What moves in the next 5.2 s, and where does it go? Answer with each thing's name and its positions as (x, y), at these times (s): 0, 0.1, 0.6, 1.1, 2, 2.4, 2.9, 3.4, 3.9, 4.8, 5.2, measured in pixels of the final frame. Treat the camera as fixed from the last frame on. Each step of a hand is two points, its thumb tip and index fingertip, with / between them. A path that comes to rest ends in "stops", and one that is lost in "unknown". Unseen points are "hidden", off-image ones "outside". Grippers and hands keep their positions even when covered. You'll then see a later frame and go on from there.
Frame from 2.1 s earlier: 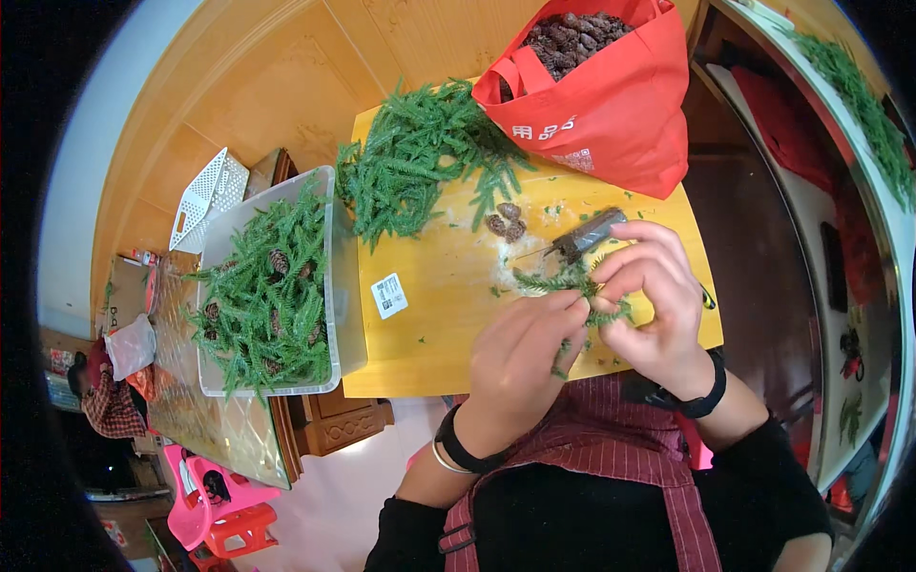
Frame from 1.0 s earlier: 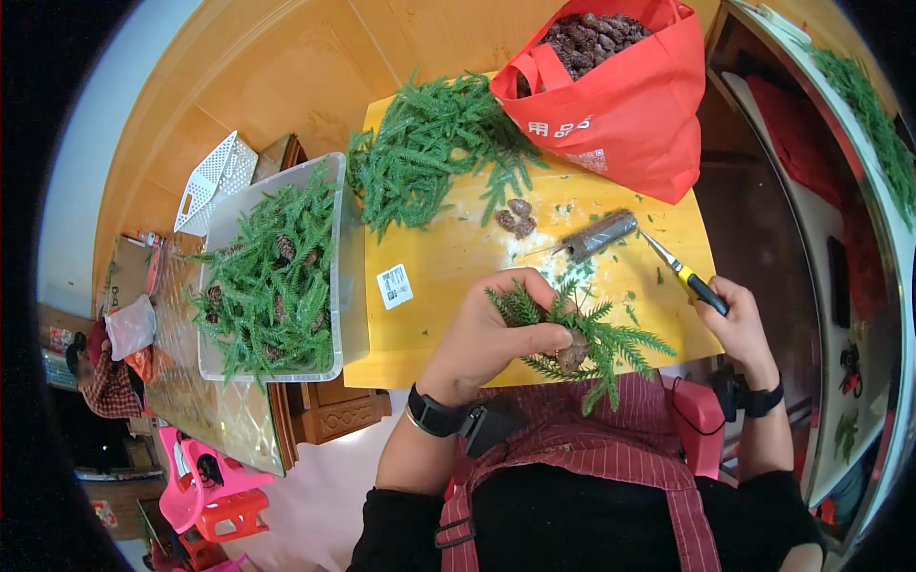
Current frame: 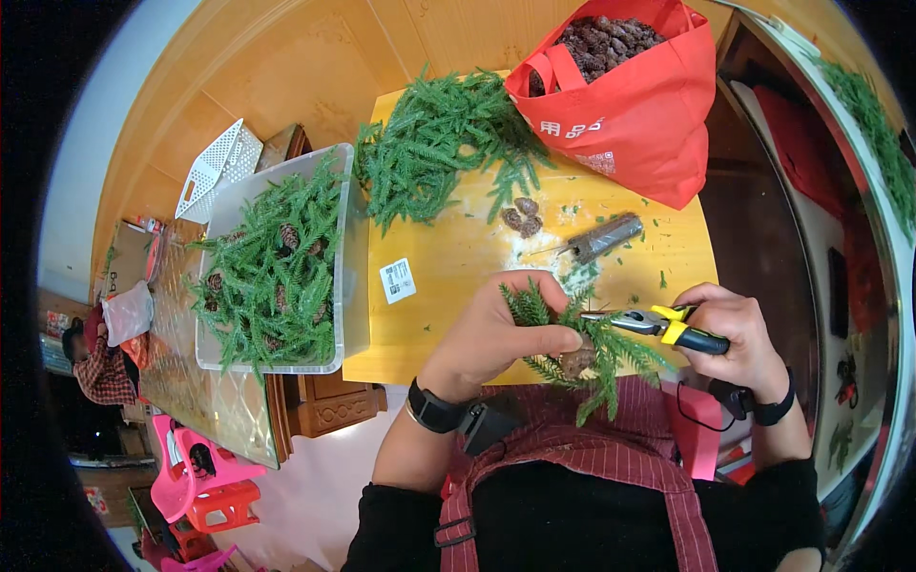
green pine sprig ring with pinecone: (584, 347) (580, 336) (574, 294) (576, 338) (569, 303) (566, 307) (581, 344) (581, 348) (575, 313) (570, 301) (577, 334)
yellow and black needle-nose pliers: (663, 327) (662, 321) (655, 313) (668, 311) (664, 305) (671, 303) (661, 309) (655, 317) (658, 303) stops
left hand: (568, 350)/(553, 315) (573, 345)/(557, 312) (567, 303)/(556, 281) (563, 342)/(549, 308) (576, 322)/(567, 300) (572, 313)/(556, 295) (562, 346)/(551, 307) (567, 350)/(553, 312) (573, 330)/(558, 305) (566, 319)/(558, 300) (562, 340)/(548, 300)
right hand: (685, 345)/(694, 341) (685, 343)/(695, 342) (685, 363)/(691, 352) (701, 358)/(705, 338) (692, 330)/(712, 331) (704, 347)/(715, 332) (689, 347)/(696, 335) (681, 337)/(684, 340) (689, 338)/(693, 333) (686, 338)/(695, 336) (686, 344)/(677, 333)

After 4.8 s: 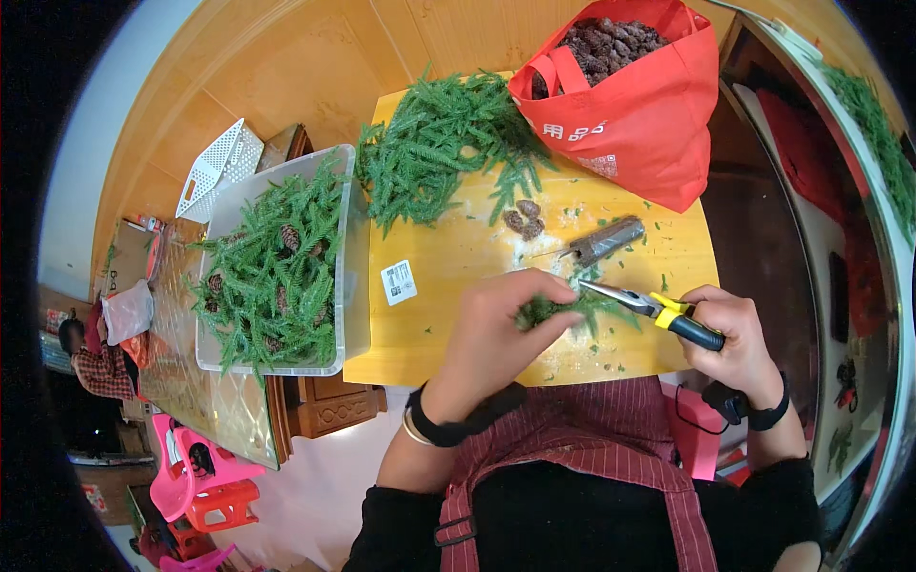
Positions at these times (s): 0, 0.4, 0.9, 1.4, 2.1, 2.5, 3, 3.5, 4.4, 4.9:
green pine sprig ring with pinecone: (572, 306) (580, 340) (580, 366) (577, 316) (585, 380) (582, 355) (576, 348) (592, 342) (609, 345) (600, 340)
yellow and black needle-nose pliers: (657, 309) (658, 313) (650, 329) (654, 316) (638, 333) (645, 330) (650, 320) (644, 319) (637, 312) (649, 299)
left hand: (568, 324)/(560, 306) (564, 345)/(550, 306) (565, 356)/(559, 322) (564, 329)/(560, 310) (573, 371)/(561, 332) (576, 355)/(556, 323) (570, 355)/(554, 317) (580, 348)/(562, 315) (598, 345)/(583, 322) (585, 349)/(572, 315)
right hand: (687, 343)/(696, 342) (687, 349)/(678, 338) (670, 357)/(671, 350) (675, 349)/(683, 350) (660, 366)/(647, 358) (662, 355)/(675, 355) (675, 357)/(666, 345) (666, 364)/(661, 352) (664, 360)/(636, 342) (661, 350)/(657, 342)

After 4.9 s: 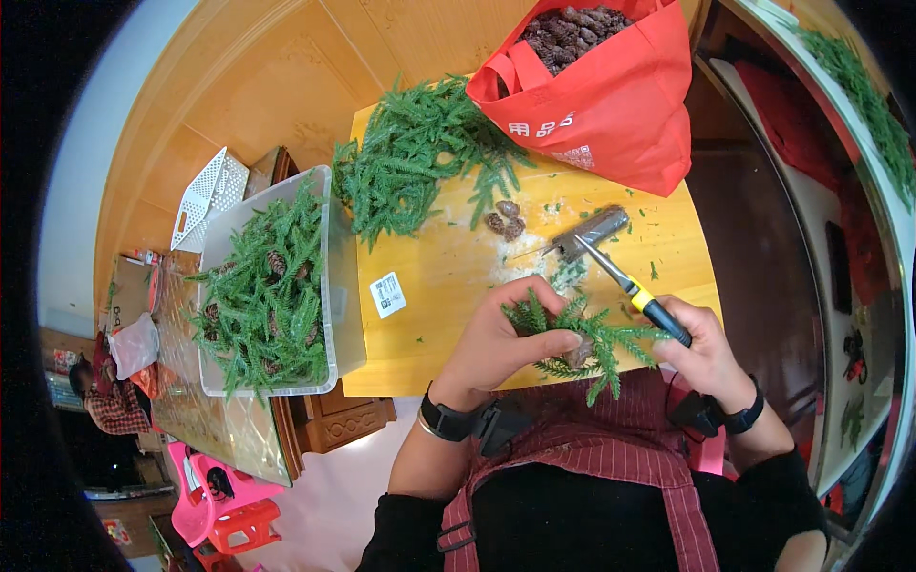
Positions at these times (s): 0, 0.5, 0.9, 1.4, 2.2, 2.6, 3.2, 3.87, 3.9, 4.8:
green pine sprig ring with pinecone: (584, 337) (579, 354) (566, 316) (561, 311) (558, 324) (558, 328) (549, 326) (541, 307) (540, 308) (548, 320)
yellow and black needle-nose pliers: (634, 290) (643, 325) (647, 312) (653, 307) (652, 313) (653, 310) (658, 321) (663, 322) (662, 322) (664, 349)
left hand: (569, 347)/(553, 315) (563, 357)/(546, 315) (558, 327)/(551, 313) (552, 326)/(539, 296) (554, 333)/(542, 311) (557, 340)/(545, 318) (553, 337)/(552, 307) (535, 338)/(545, 320) (534, 339)/(544, 320) (536, 348)/(553, 341)
right hand: (650, 342)/(647, 333) (671, 369)/(658, 354) (663, 357)/(692, 343) (677, 358)/(677, 338) (674, 360)/(681, 333) (676, 362)/(680, 335) (683, 364)/(707, 338) (689, 375)/(714, 342) (692, 377)/(712, 345) (699, 387)/(717, 360)

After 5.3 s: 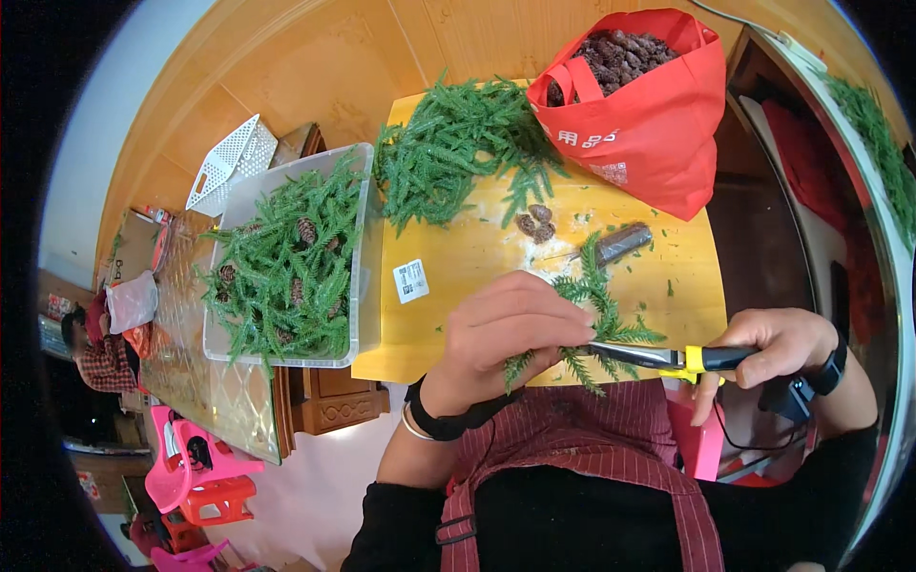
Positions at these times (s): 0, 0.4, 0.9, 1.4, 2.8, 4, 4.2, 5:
green pine sprig ring with pinecone: (587, 317) (565, 323) (553, 323) (547, 307) (559, 314) (558, 348) (556, 340) (529, 342)
yellow and black needle-nose pliers: (681, 360) (684, 369) (647, 311) (642, 305) (659, 303) (638, 312) (631, 312) (611, 326)
left hand: (565, 339)/(584, 335) (546, 348)/(560, 330) (549, 339)/(544, 314) (549, 323)/(547, 298) (557, 324)/(557, 303) (548, 353)/(546, 319) (547, 343)/(539, 305) (524, 346)/(514, 320)
right hand: (736, 390)/(703, 411) (738, 407)/(715, 407) (687, 367)/(700, 328) (677, 357)/(693, 325) (699, 352)/(716, 317) (684, 364)/(710, 321) (675, 374)/(683, 323) (665, 382)/(673, 338)

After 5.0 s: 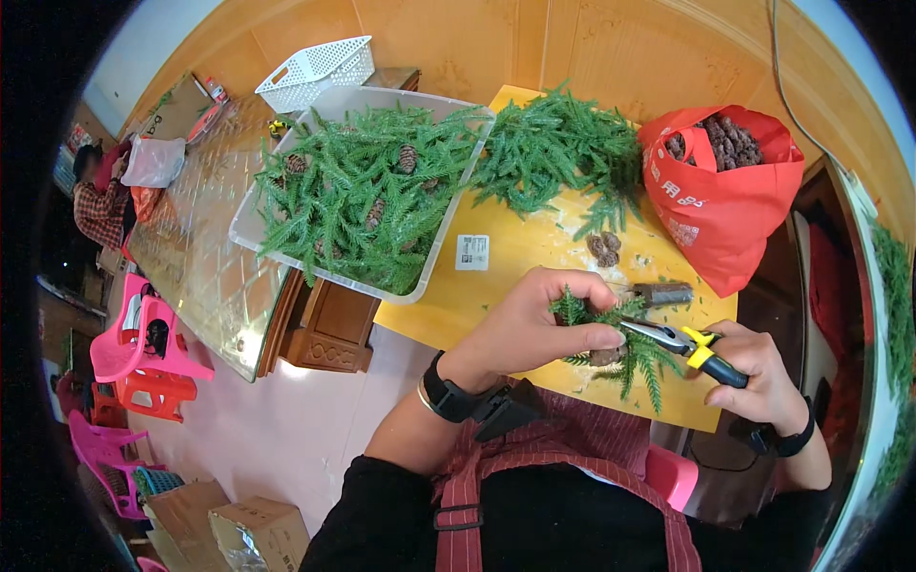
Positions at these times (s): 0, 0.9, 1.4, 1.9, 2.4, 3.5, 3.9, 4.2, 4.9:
green pine sprig ring with pinecone: (613, 340) (584, 281) (608, 345) (597, 349) (287, 106) hidden hidden hidden hidden
yellow and black needle-nose pliers: (687, 346) (793, 376) (792, 441) (691, 435) (718, 379) (699, 338) stops
left hand: (607, 342)/(606, 317) (561, 330)/(572, 321) (580, 356)/(582, 352) (595, 343)/(583, 324) (279, 125)/(265, 121) (531, 265)/(537, 248) (502, 275)/(496, 249) (497, 272)/(498, 250) (519, 285)/(527, 272)
right hand: (701, 409)/(708, 379) (718, 397)/(731, 361) (704, 388)/(739, 359) (693, 403)/(714, 359) (713, 394)/(725, 389) (713, 374)/(712, 358) (654, 261)/(633, 236) (602, 202)/(602, 183) (635, 197)/(633, 197)

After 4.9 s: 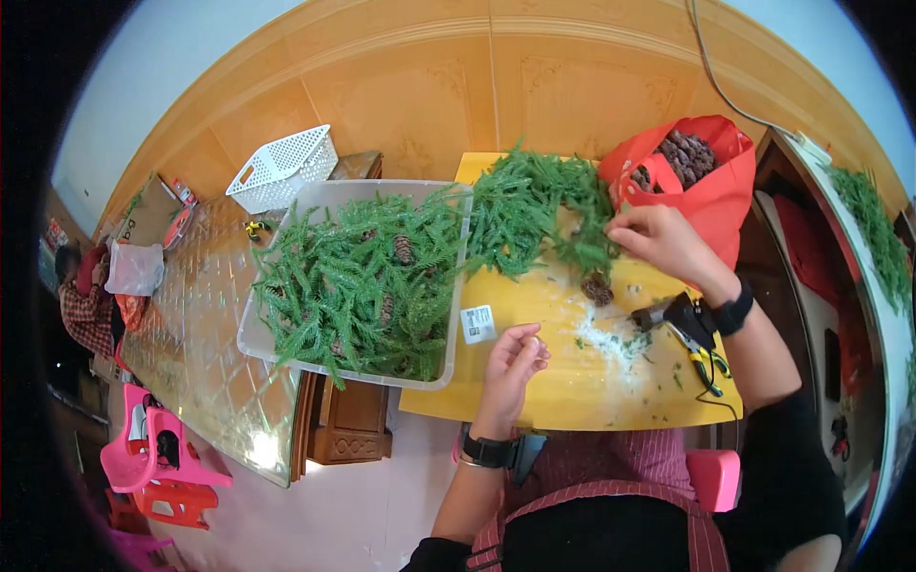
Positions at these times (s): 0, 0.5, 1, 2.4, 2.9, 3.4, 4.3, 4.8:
long branching green pine sprig: (590, 247) (553, 329) (566, 340) (610, 374) (615, 353) (626, 338) (588, 334) (598, 346)
left hand: (532, 342)/(536, 328) (544, 339)/(543, 315) (549, 348)/(547, 325) (604, 398)/(613, 383) (580, 369)/(592, 355) (577, 379)/(578, 351) (539, 353)/(537, 321) (531, 359)/(538, 349)
right hand: (618, 235)/(615, 234) (607, 330)/(601, 325) (603, 342)/(595, 303) (638, 320)/(624, 331) (654, 310)/(638, 319) (680, 303)/(661, 308) (669, 312)/(653, 316) (680, 325)/(652, 312)

